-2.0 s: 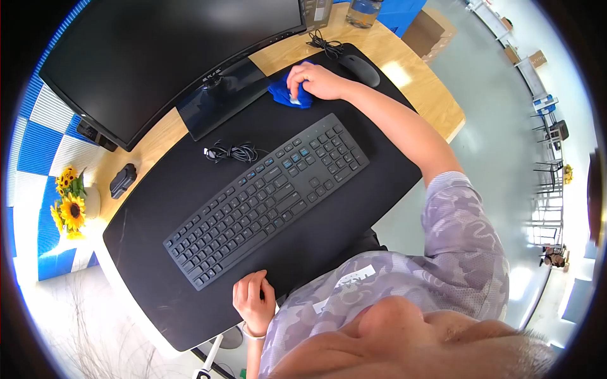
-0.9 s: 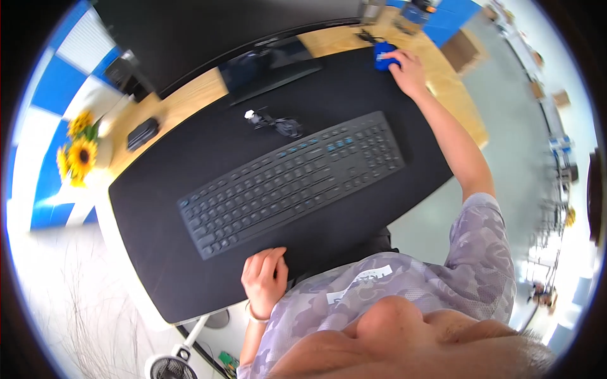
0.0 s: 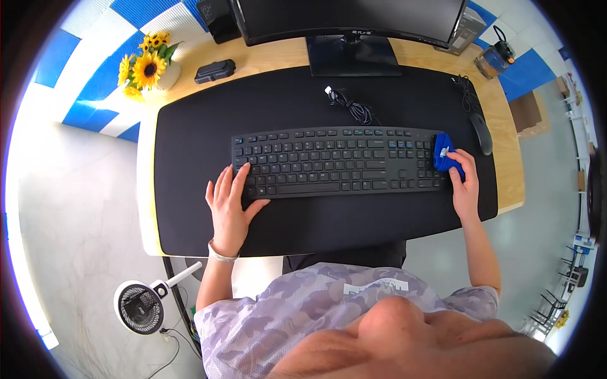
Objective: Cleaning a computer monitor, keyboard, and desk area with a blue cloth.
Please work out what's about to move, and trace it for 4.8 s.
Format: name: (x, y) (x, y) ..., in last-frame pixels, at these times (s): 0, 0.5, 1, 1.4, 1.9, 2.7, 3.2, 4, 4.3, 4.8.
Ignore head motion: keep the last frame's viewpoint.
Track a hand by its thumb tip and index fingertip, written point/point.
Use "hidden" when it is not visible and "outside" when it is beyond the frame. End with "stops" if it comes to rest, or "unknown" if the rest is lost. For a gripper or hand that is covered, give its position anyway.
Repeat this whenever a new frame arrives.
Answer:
blue cleaning cloth: (446, 155) (449, 117) (376, 63) (377, 56) (377, 59) (321, 51) (377, 64) outside (338, 23) outside
black keyboard: (341, 162) (356, 145) stops
left hand: (262, 199)/(244, 165) (276, 178)/(269, 140) (347, 84)/(368, 54) (374, 75)/(379, 60) (368, 73)/(378, 65) (317, 69)/(323, 56) (370, 77)/(382, 68) outside (325, 33)/(352, 30) (352, 11)/(381, 9)
right hand: (452, 168)/(449, 155) (457, 129)/(453, 114) (391, 120)/(393, 74) (442, 99)/(439, 95) (453, 102)/(446, 102) (442, 99)/(436, 99) (439, 101)/(434, 102) stops

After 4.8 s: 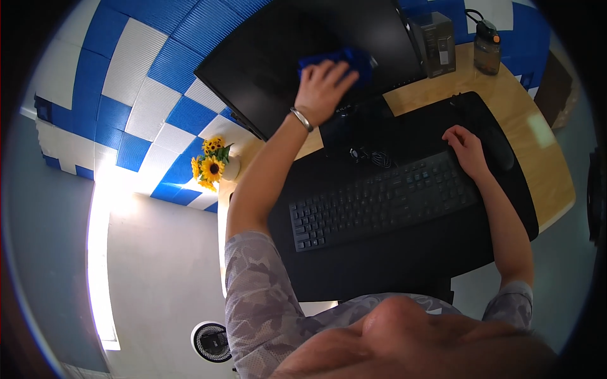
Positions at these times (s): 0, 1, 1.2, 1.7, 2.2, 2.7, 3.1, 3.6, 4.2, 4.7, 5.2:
blue cleaning cloth: (340, 67) outside (403, 29) outside (243, 27) (205, 63) (220, 93) (269, 134) (234, 65) (254, 42) (301, 126)
left hand: (335, 88)/(354, 75) outside (393, 44)/(412, 39) outside (243, 44)/(245, 26) (213, 67)/(193, 64) (232, 93)/(217, 97) (275, 132)/(262, 132) (247, 80)/(244, 62) (248, 62)/(260, 39) (300, 142)/(314, 129)

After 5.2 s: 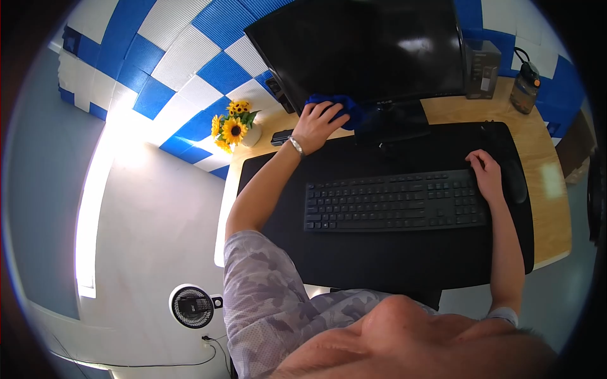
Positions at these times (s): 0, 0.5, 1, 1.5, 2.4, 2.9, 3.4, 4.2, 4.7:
blue cleaning cloth: (335, 110) (278, 46) (346, 103) (446, 86) (353, 118) (289, 98) (250, 39) outside hidden
left hand: (330, 125)/(347, 116) (274, 66)/(280, 48) (338, 117)/(353, 105) (434, 97)/(453, 92) (342, 128)/(358, 123) (299, 109)/(281, 95) (255, 38)/(233, 39) outside outside

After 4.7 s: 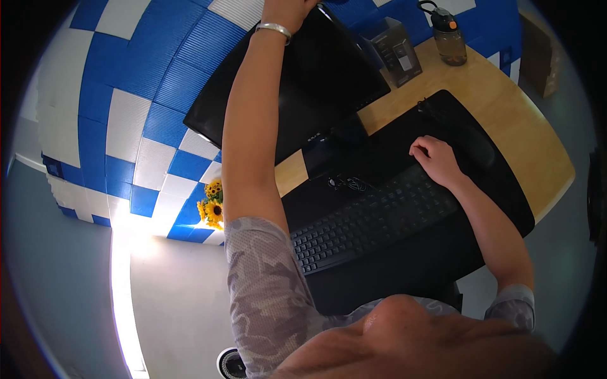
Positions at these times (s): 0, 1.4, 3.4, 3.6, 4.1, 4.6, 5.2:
blue cleaning cloth: hidden (330, 93) (262, 95) (298, 146) (227, 104) (260, 132) (278, 163)
left hand: outside (314, 97)/(335, 87) (252, 108)/(260, 91) (291, 156)/(303, 145) (213, 103)/(216, 90) (251, 137)/(260, 125) (274, 168)/(281, 160)
right hand: (415, 150)/(415, 153) (416, 149)/(417, 151) (422, 147)/(422, 148) (421, 146)/(421, 147) (423, 144)/(423, 145) stops

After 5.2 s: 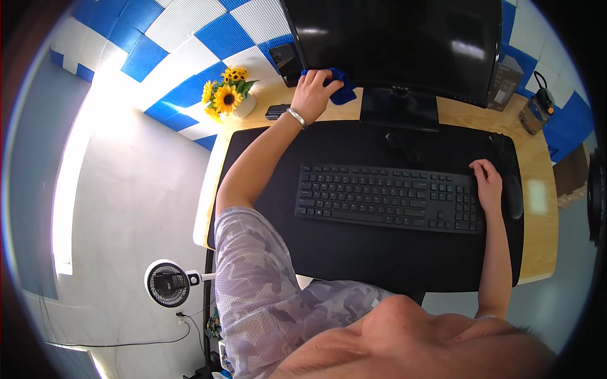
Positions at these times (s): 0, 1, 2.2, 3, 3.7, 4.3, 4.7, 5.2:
blue cleaning cloth: (335, 85) (370, 106) (438, 107) (339, 135) (287, 136) (315, 127) (350, 111) (353, 90)
small black case: (278, 112) (278, 112) (278, 112) (278, 112) (278, 112) (278, 112) (292, 108) (299, 122)
left hand: (327, 88)/(340, 85) (372, 122)/(371, 102) (437, 112)/(438, 96) (327, 144)/(339, 128) (288, 146)/(289, 131) (349, 137)/(357, 122) (355, 139)/(362, 113) (365, 95)/(367, 80)
right hand: (477, 163)/(474, 164) (473, 166)/(471, 167) (468, 165)/(466, 165) (471, 163)/(468, 163) (481, 163)/(478, 164) (301, 122)/(296, 104) (297, 115)/(296, 98) (328, 139)/(306, 107)

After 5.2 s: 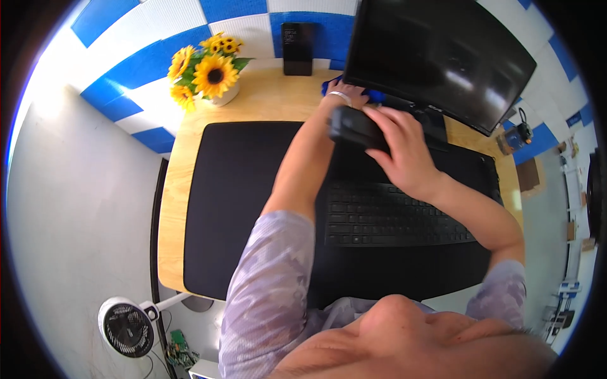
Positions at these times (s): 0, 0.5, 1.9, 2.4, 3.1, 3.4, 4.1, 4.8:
blue cleaning cloth: (351, 92) (334, 97) (230, 113) (267, 103) (223, 113) (252, 107) (184, 103) (180, 157)
small black case: (360, 129) (369, 123) (337, 94) (339, 96) (337, 95) stops
sunflowers in a white pot: (209, 73) (209, 73) (209, 73) (209, 73) (215, 69) stops
left hand: (367, 100)/(366, 84) (346, 110)/(349, 93) (233, 118)/(236, 103) (272, 110)/(276, 95) (228, 112)/(226, 101) (263, 113)/(264, 97) (199, 107)/(194, 100) (180, 165)/(174, 149)
right hand: (372, 152)/(369, 111) (381, 140)/(377, 111) (343, 105)/(344, 84) (346, 106)/(346, 85) (346, 104)/(346, 84) (347, 104)/(346, 84) (344, 103)/(343, 83) (342, 100)/(345, 79)

